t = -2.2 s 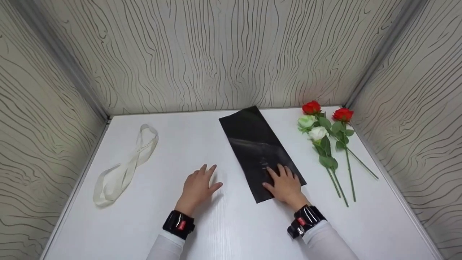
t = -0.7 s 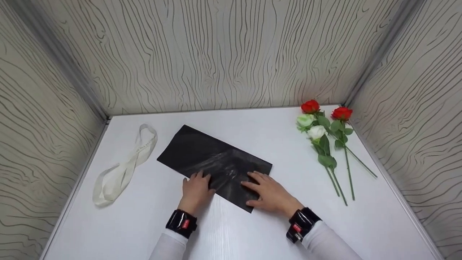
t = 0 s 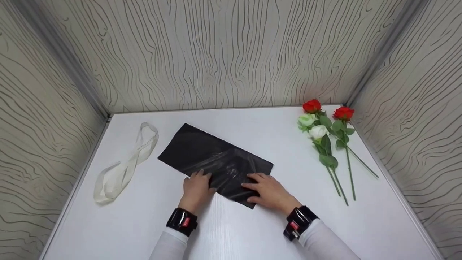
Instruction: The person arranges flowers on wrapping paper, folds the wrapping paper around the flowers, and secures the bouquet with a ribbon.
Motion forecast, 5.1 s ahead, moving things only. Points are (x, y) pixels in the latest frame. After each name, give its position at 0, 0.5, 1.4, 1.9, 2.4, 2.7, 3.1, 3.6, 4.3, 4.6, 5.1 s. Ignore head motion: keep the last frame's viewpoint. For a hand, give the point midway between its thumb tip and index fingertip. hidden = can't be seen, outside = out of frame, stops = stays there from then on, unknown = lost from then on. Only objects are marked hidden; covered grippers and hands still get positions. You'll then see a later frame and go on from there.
black wrapping paper: (216, 165) (220, 161) (223, 162) (237, 153) (239, 156) (239, 158) (238, 164) (233, 167) stops
left hand: (219, 187) (212, 175) (220, 192) (218, 193) (218, 192) (218, 189) (217, 188) (212, 189) stops
right hand: (250, 198) (252, 186) (265, 170) (295, 160) (298, 161) (268, 178) (269, 183) (268, 184) (272, 182) (295, 177) (368, 173)

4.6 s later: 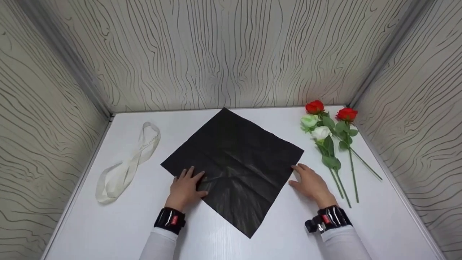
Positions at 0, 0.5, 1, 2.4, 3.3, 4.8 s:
red rose: (337, 133) (337, 133) (338, 133) (346, 121) (248, 122) (232, 134)
right hand: (298, 179) (372, 175) (366, 178) (341, 164) (260, 167) (256, 166)

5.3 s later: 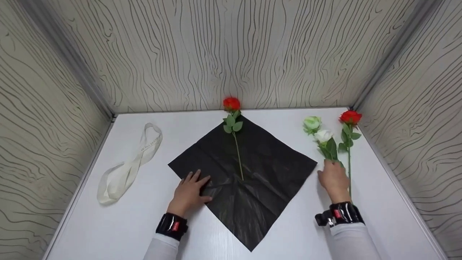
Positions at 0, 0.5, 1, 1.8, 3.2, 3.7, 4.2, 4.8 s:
red rose: (349, 153) (349, 153) (351, 153) (348, 154) (256, 128) (245, 133) (244, 135) (247, 138)
right hand: (326, 172) (356, 190) (360, 190) (355, 185) (265, 162) (255, 162) (253, 165) (261, 160)

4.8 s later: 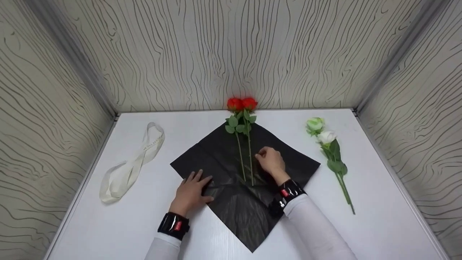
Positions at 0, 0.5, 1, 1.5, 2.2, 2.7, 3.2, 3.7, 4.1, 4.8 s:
white rose: (338, 167) (338, 167) (338, 167) (338, 168) (325, 150) (266, 133) (246, 135) (236, 144) stops
right hand: (263, 161) (314, 164) (349, 185) (352, 200) (332, 178) (274, 163) (254, 161) (246, 166) (246, 172) (303, 163)

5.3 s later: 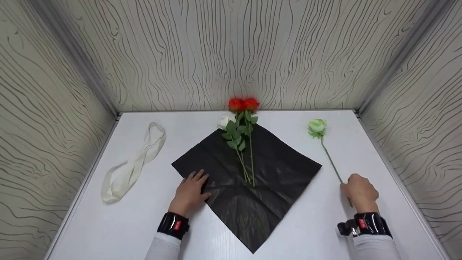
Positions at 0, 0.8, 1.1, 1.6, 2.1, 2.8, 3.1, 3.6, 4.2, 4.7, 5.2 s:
pale green rose: (330, 159) (331, 159) (327, 156) (305, 126) (256, 125) (245, 139) stops
right hand: (350, 191) (352, 198) (343, 191) (310, 167) (266, 164) (256, 170) (254, 172) (263, 172) (291, 195) (297, 198) (289, 208)

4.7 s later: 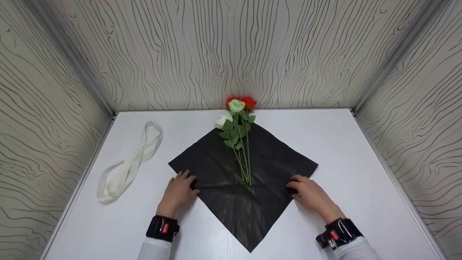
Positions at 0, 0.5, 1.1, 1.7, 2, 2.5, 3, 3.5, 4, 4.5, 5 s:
black wrapping paper: (243, 174) (243, 174) (243, 173) (243, 167) (243, 168) (243, 160) stops
left hand: (204, 190) (216, 201) (216, 202) (215, 192) (214, 188) (213, 183) (217, 175) (237, 195) (237, 198) unknown
right hand: (294, 196) (286, 206) (284, 203) (284, 191) (287, 196) (291, 184) (289, 178) (289, 177) (291, 175) (288, 177) (257, 190)

